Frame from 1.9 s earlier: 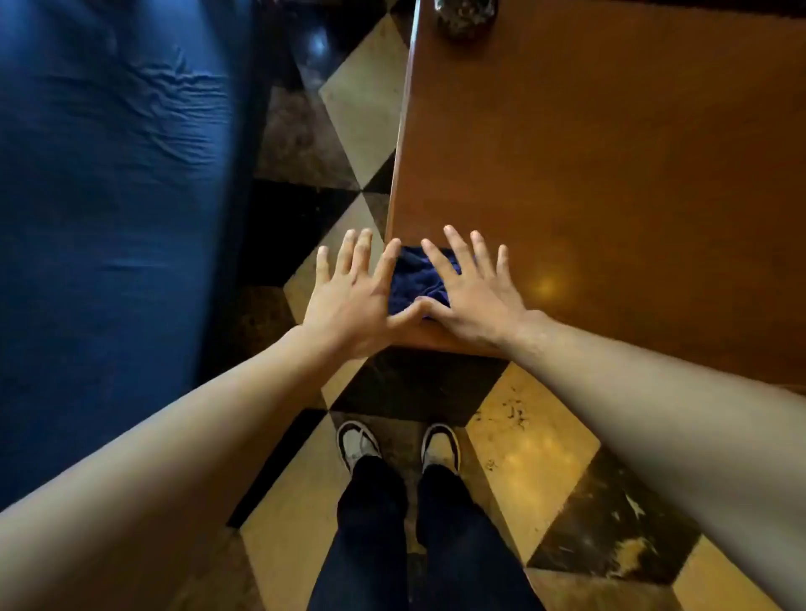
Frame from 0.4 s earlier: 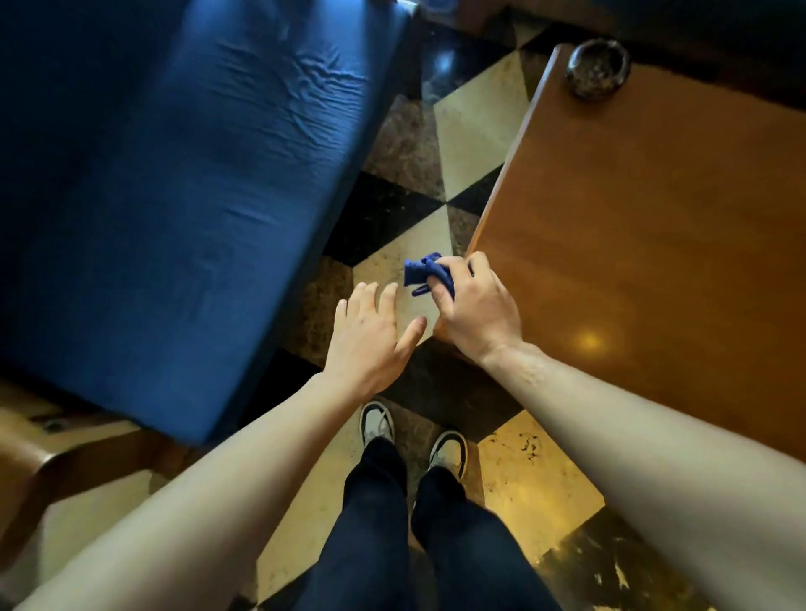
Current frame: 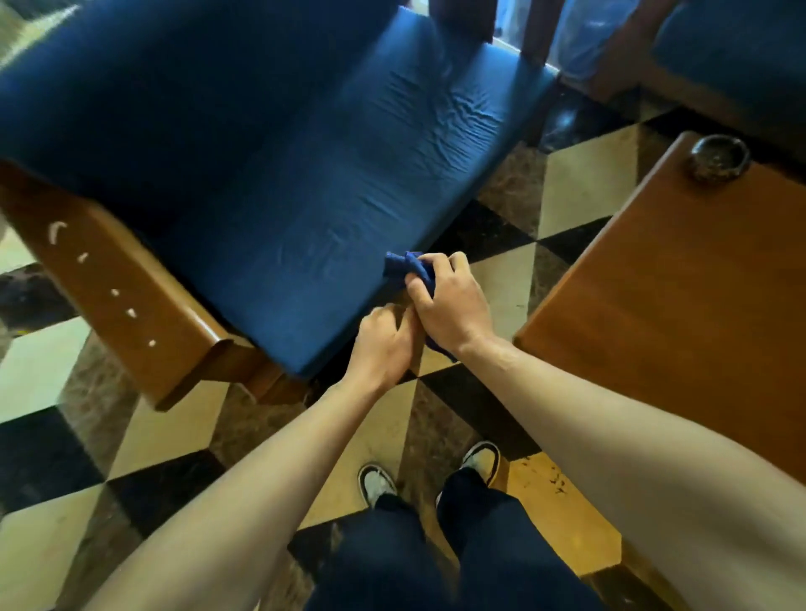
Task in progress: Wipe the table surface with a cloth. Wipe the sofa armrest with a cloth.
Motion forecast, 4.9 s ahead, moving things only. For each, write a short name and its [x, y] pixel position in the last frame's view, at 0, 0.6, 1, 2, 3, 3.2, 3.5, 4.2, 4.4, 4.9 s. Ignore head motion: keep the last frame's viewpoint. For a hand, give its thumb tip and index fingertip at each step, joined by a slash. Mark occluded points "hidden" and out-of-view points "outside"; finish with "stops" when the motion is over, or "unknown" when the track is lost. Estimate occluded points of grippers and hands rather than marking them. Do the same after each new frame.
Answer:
dark blue cloth: [411, 272] [158, 384] [127, 409] [196, 338] [190, 339] [177, 357] [196, 342] [158, 341] [164, 337] [155, 346]
left hand: [406, 300]/[419, 319] [168, 395]/[174, 384] [80, 395]/[129, 382] [131, 351]/[128, 355] [90, 321]/[125, 327] [94, 327]/[132, 333] [106, 328]/[138, 336] [102, 311]/[133, 316] stops
right hand: [403, 275]/[409, 259] [160, 372]/[158, 357] [117, 375]/[131, 390] [190, 324]/[214, 311] [169, 337]/[185, 313] [154, 380]/[173, 349] [176, 350]/[213, 327] [129, 356]/[137, 332] [145, 342]/[154, 316] [143, 362]/[161, 333]

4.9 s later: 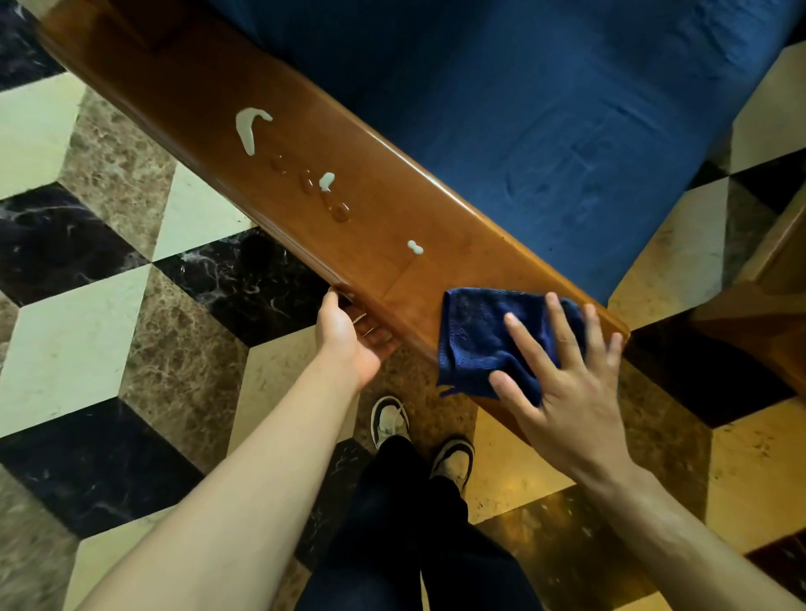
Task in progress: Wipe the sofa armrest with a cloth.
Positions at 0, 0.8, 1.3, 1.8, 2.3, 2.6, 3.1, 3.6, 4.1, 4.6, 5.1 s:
dark blue cloth: [510, 343] [419, 285] [351, 162] [387, 195] [259, 134] [281, 163] [272, 165] [314, 187] [556, 402] [540, 400] [383, 158]
left hand: [341, 282]/[375, 291] [276, 233]/[305, 241] [246, 229]/[281, 233] [205, 176]/[235, 184] [136, 89]/[141, 123] [132, 62]/[118, 83] [129, 83]/[141, 101] [215, 133]/[227, 138] [371, 310]/[371, 281] [291, 285]/[291, 258] [151, 153]/[161, 121]
right hand: [500, 371]/[511, 318] [375, 333]/[358, 273] [292, 174]/[316, 114] [344, 205]/[359, 151] [199, 163]/[210, 113] [225, 175]/[260, 121] [244, 207]/[220, 142] [269, 224]/[261, 149] [516, 417]/[533, 369] [492, 348]/[531, 326] [310, 126]/[339, 100]

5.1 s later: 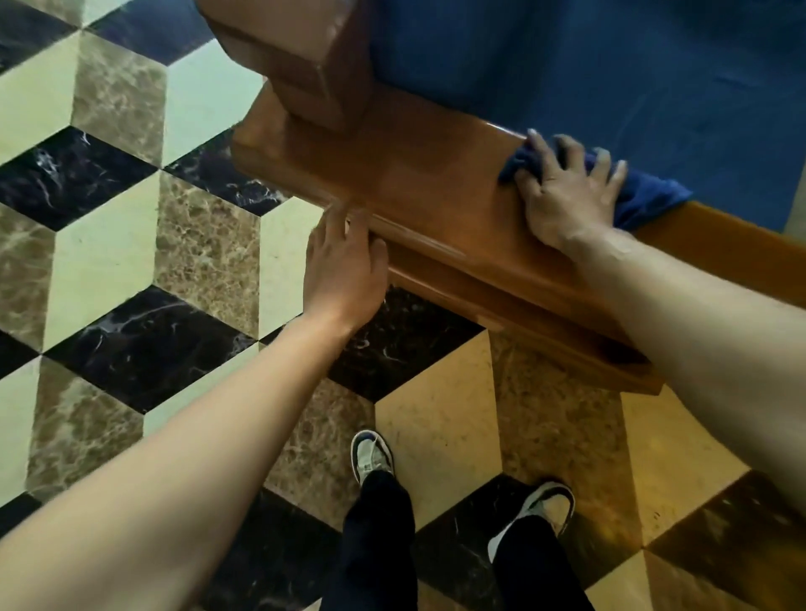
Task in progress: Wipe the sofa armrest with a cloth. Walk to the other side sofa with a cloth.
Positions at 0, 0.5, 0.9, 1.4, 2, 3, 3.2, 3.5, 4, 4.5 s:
dark blue cloth: [594, 186] [593, 205] [792, 289] outside [455, 213] outside outside outside outside outside
left hand: [376, 238]/[370, 204] [426, 238]/[439, 194] [654, 321]/[656, 275] [590, 336]/[592, 290] [349, 226]/[373, 235] outside outside outside outside outside
right hand: [510, 174]/[521, 142] [527, 231]/[549, 179] [709, 290]/[739, 250] [735, 308]/[778, 273] [362, 234]/[366, 201] outside outside outside outside outside

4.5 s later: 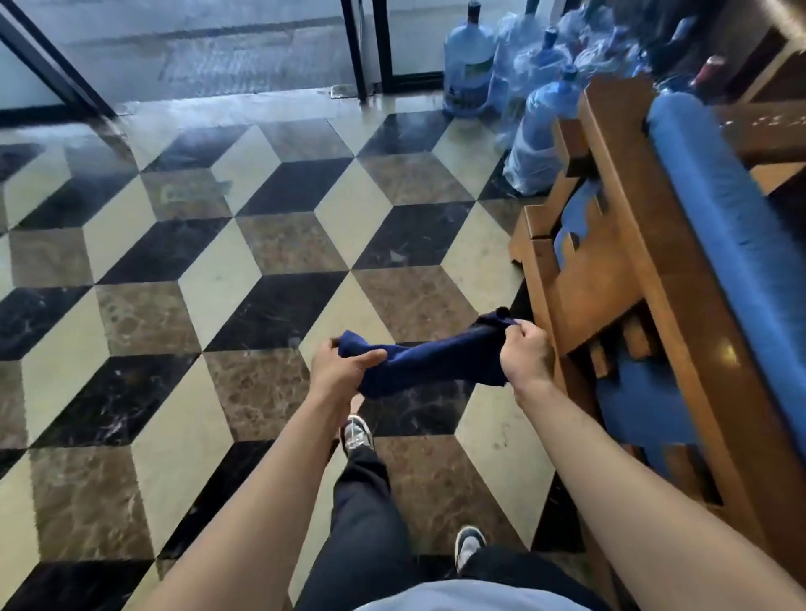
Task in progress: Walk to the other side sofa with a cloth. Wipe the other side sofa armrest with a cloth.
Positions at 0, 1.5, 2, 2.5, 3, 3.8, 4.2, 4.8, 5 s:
dark blue cloth: [431, 359] [569, 43] [679, 38] [744, 86] outside outside outside outside outside
left hand: [387, 357]/[367, 349] [571, 29]/[569, 39] [697, 27]/[670, 49] [759, 66]/[753, 63] outside outside outside outside outside
right hand: [512, 332]/[498, 334] [589, 37]/[586, 39] [695, 16]/[701, 39] [787, 82]/[769, 106] outside outside outside outside [805, 112]/outside

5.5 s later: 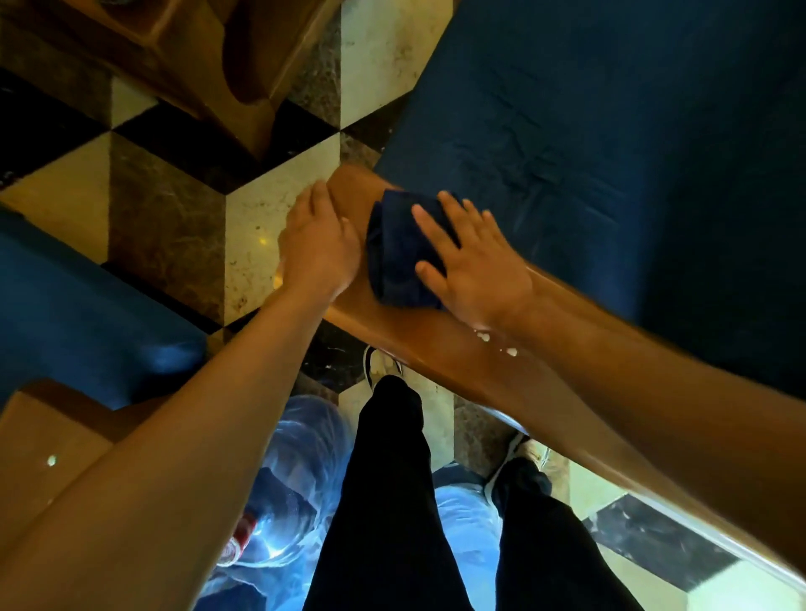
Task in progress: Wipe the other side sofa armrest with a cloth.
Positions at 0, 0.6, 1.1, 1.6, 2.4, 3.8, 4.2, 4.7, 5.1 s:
dark blue cloth: [413, 248] [475, 260] [461, 348] [588, 295] [559, 320] hidden [658, 453] [620, 340] [435, 233]
left hand: [346, 216]/[325, 181] [432, 239]/[424, 188] [463, 238]/[452, 212] [510, 252]/[493, 243] [535, 276]/[542, 272] [656, 475]/[692, 460] [544, 427]/[584, 422] [474, 394]/[493, 365] [436, 385]/[451, 353]
right hand: [426, 262]/[426, 212] [458, 223]/[472, 226] [445, 384]/[434, 324] [578, 288]/[584, 316] [553, 298]/[574, 288] outside [638, 436]/[676, 421] [614, 294]/[610, 317] [433, 196]/[440, 232]

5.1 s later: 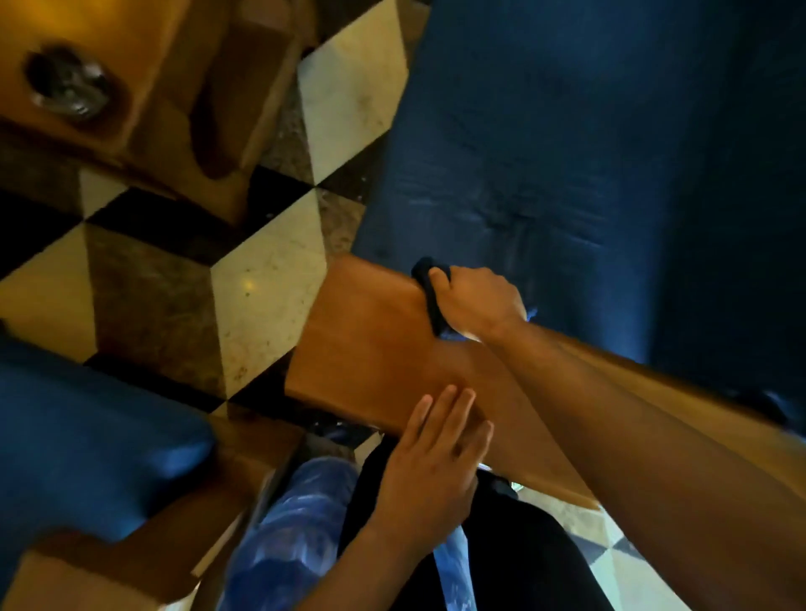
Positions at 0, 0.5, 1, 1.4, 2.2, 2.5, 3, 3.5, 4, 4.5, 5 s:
dark blue cloth: [443, 302] [342, 321] [514, 441] [793, 585] outside outside outside outside outside outside outside
left hand: [472, 462]/[480, 425] [381, 446]/[373, 423] [464, 522]/[470, 550] [719, 568]/[680, 592] outside outside outside outside outside outside outside
right hand: [436, 268]/[447, 299] [298, 350]/[318, 339] [515, 488]/[471, 467] outside/[748, 593] outside outside outside outside outside outside/[75, 606] outside

